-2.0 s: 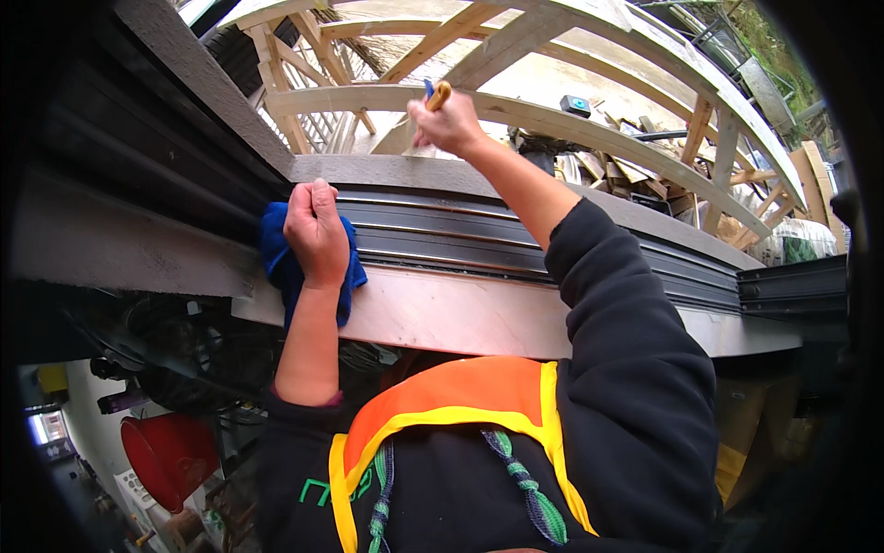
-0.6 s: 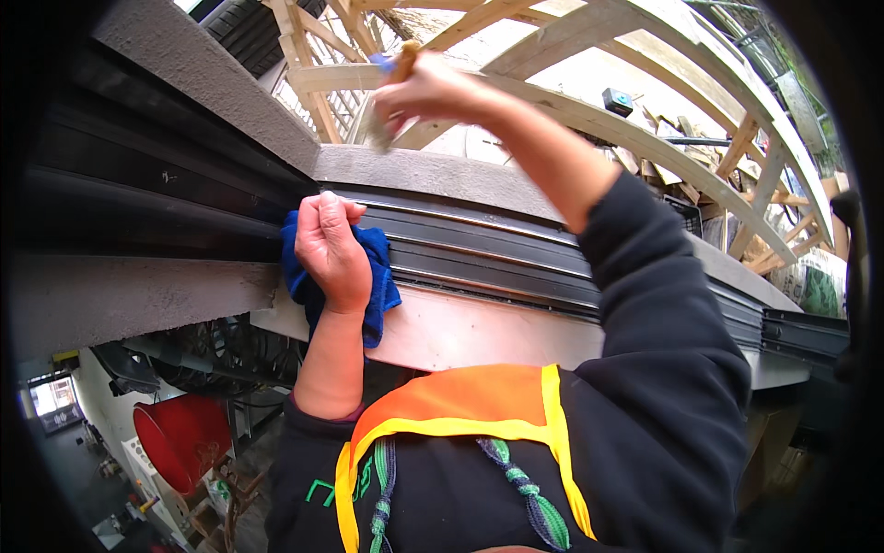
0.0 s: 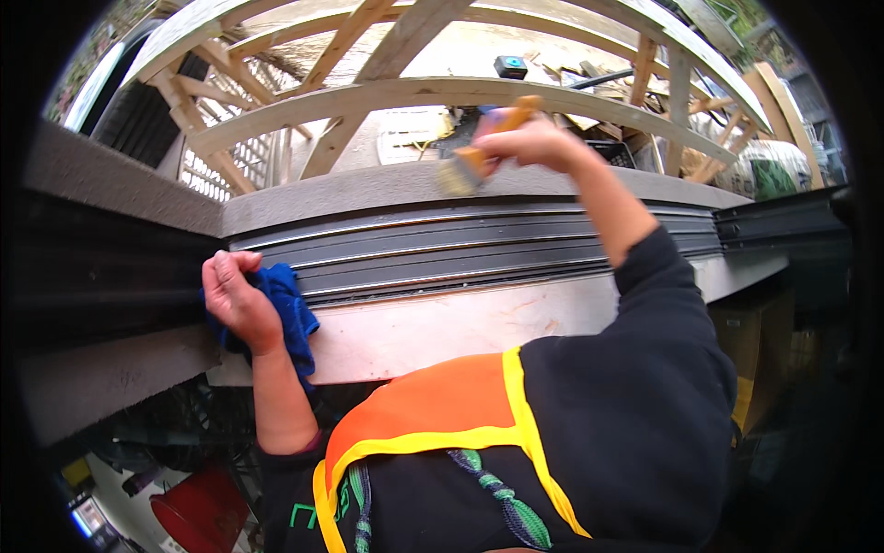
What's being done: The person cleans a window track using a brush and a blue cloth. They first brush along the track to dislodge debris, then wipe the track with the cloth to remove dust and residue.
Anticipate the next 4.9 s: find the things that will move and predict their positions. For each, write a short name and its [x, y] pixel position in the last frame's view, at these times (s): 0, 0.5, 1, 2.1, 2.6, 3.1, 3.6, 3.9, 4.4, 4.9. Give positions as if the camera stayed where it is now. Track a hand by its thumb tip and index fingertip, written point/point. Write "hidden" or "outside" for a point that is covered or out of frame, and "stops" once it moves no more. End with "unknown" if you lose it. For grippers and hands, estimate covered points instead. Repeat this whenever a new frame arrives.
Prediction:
orange-handled paintbrush: [483, 149] [683, 168] [659, 136] [629, 169] [450, 225] [446, 128] [654, 210] [509, 201] [444, 193] [510, 175]
blue cloth: [280, 312] [280, 312] [280, 312] [280, 312] [280, 312] [280, 312] [258, 289] stops
small blue scraper tool: [492, 115] [685, 150] [662, 118] [645, 148] [467, 175] [432, 113] [656, 190] [500, 163] [434, 170] [501, 148]
left hand: [218, 251]/[243, 259] [215, 250]/[239, 260] [217, 246]/[239, 258] [244, 234]/[253, 236] [249, 226]/[258, 220] [241, 253]/[243, 244] [278, 305]/[259, 285] [278, 304]/[260, 285] [286, 305]/[256, 284] [287, 308]/[260, 286]
right hand: [479, 147]/[486, 143] [673, 155]/[675, 156] [657, 134]/[659, 138] [645, 159]/[648, 157] [463, 217]/[465, 204] [414, 155]/[420, 140] [637, 197]/[649, 197] [500, 184]/[515, 182] [425, 193]/[453, 188] [477, 173]/[495, 178]

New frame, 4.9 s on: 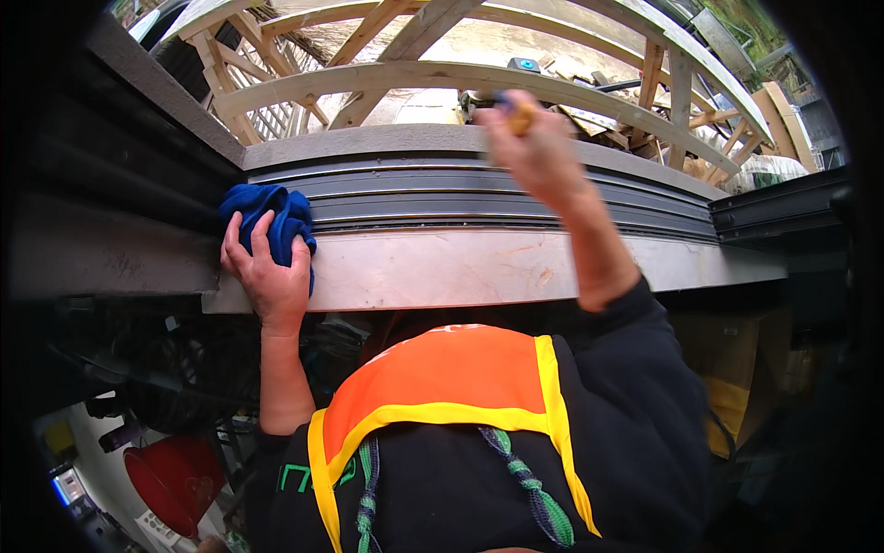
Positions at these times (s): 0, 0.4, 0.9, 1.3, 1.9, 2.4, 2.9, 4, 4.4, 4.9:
orange-handled paintbrush: [511, 127] [497, 144] [518, 137] [552, 139] [550, 138] [563, 132] [556, 134] [348, 126] [302, 144] [269, 144]
blue cloth: [271, 221] [271, 221] [266, 246] [266, 246] [266, 246] [266, 246] [266, 246] [245, 309] [266, 321] [279, 294]
small blue scraper tool: [504, 104] [507, 113] [542, 117] [573, 156] [570, 155] [580, 151] [570, 154] [376, 117] [289, 123] [249, 125]
left hand: [294, 241]/[272, 214] [292, 240]/[271, 213] [339, 269]/[331, 261] outside outside outside outside [218, 331]/[196, 310] [251, 334]/[236, 320] [268, 306]/[249, 296]
right hand: [482, 121]/[498, 131] [490, 126]/[499, 150] [520, 116]/[511, 121] [577, 111]/[569, 117] [575, 118]/[567, 119] [591, 114]/[581, 113] [580, 118]/[571, 119] [341, 123]/[343, 126] [277, 164]/[290, 151] [244, 169]/[253, 153]

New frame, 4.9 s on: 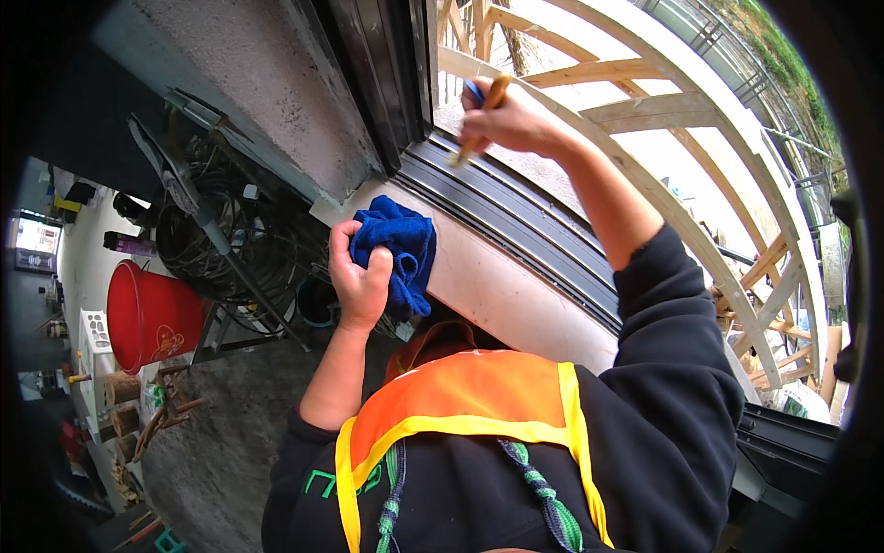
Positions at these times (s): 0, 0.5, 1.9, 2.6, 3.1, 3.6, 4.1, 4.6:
orange-handled paintbrush: [479, 122] [426, 140] [534, 143] [483, 129] [458, 144] [430, 224] stops
blue cloth: [396, 249] [395, 251] [393, 249] [395, 250] [406, 247] [433, 266] stops
small blue scraper tool: [474, 93] [415, 117] [532, 118] [466, 118] [473, 132] [480, 146] [453, 138] [451, 140]
left hand: [379, 250]/[366, 230] [378, 252]/[366, 232] [376, 252]/[361, 232] [380, 255]/[364, 232] [394, 253]/[371, 221] [413, 251]/[402, 232] [421, 256]/[412, 236] [424, 260]/[416, 239]
right hand: [444, 124]/[459, 118] [419, 148]/[430, 134] [495, 142]/[506, 135] [450, 136]/[454, 128] [454, 166]/[454, 151] [474, 156]/[472, 137] [466, 143]/[458, 132] [460, 144]/[458, 139]

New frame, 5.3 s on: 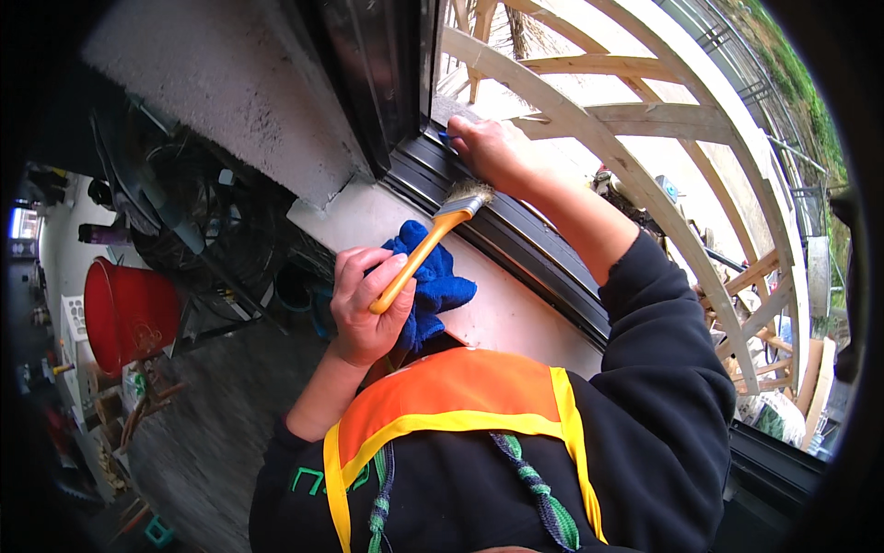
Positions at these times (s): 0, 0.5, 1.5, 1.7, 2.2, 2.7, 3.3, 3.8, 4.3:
small blue scraper tool: [446, 137] [432, 131] [445, 136] [432, 130] [442, 137] [426, 131] [436, 125] [427, 123] hidden
right hand: [456, 137]/[453, 132] [444, 136]/[447, 133] [447, 134]/[439, 129] [447, 134]/[438, 125] [451, 136]/[451, 132] [443, 142]/[440, 133] [441, 138]/[440, 125] [439, 134]/[442, 125] [436, 122]/[442, 125]

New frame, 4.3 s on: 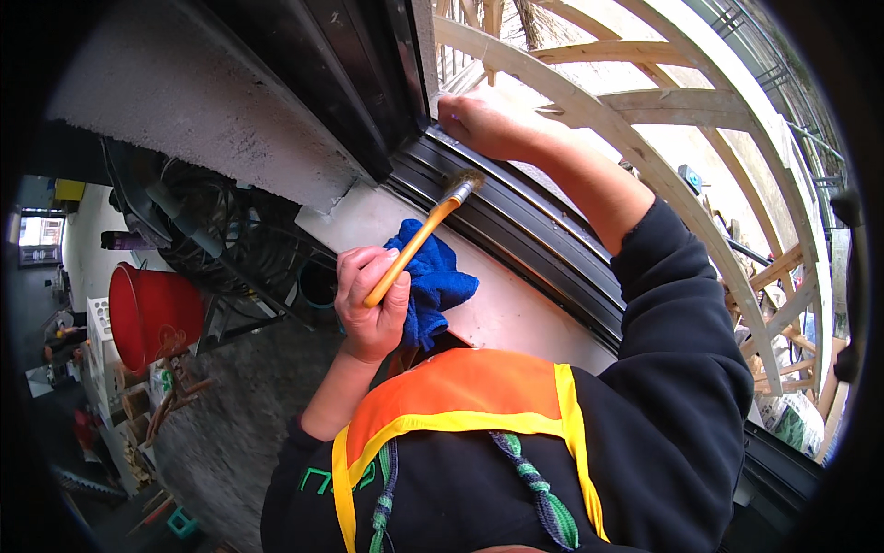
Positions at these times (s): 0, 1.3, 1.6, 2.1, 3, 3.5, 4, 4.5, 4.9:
orange-handled paintbrush: [430, 225] hidden [429, 229] [428, 231] [443, 250] [444, 239] stops
small blue scraper tool: hidden hidden hidden [455, 125] [437, 190] [461, 160] [422, 147] [427, 144] [434, 136]
right hand: [439, 120]/[446, 122] [456, 125]/[448, 125] [453, 120]/[451, 121] [477, 125]/[468, 121] [458, 231]/[453, 218] [465, 176]/[448, 148] [417, 156]/[411, 149] [427, 149]/[425, 137] [433, 146]/[433, 136]

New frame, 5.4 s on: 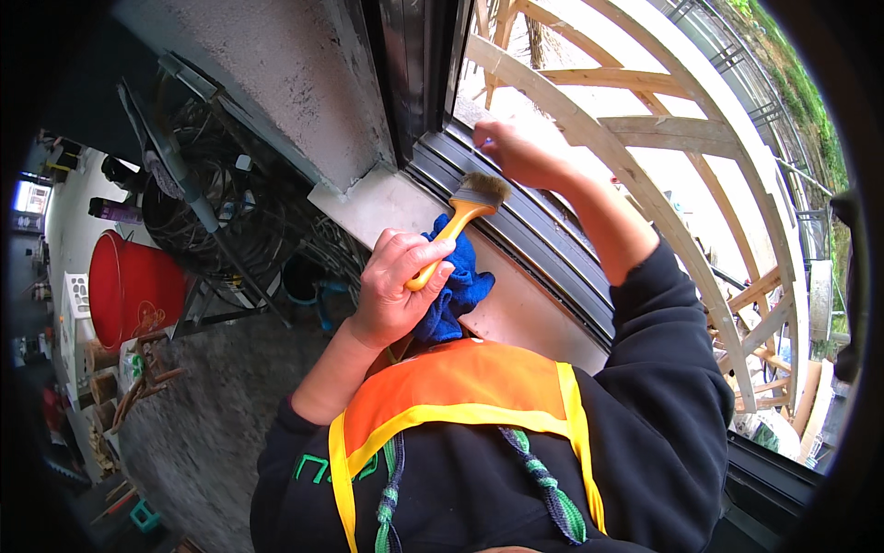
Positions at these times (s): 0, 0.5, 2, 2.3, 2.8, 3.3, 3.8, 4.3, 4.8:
orange-handled paintbrush: [457, 223] [524, 197] [510, 102] [522, 138] [474, 124] [509, 139] [559, 161] [579, 184] [601, 188]
blue cloth: [454, 282] [454, 282] [454, 282] [454, 282] [446, 268] stops
small blue scraper tool: [475, 143] [510, 155] hidden hidden hidden hidden hidden hidden [602, 165]
left hand: [449, 267]/[449, 247] [469, 258]/[459, 232] [436, 231]/[434, 221] [435, 230]/[433, 220] [437, 250]/[424, 208] [420, 243]/[412, 204] stops
right hand: [487, 146]/[475, 140] [490, 197]/[498, 186] [487, 107]/[496, 117] [483, 132]/[493, 146] [463, 136]/[471, 145] [488, 143]/[496, 152] [528, 157]/[537, 165] [553, 180]/[561, 187] [573, 191]/[578, 203]

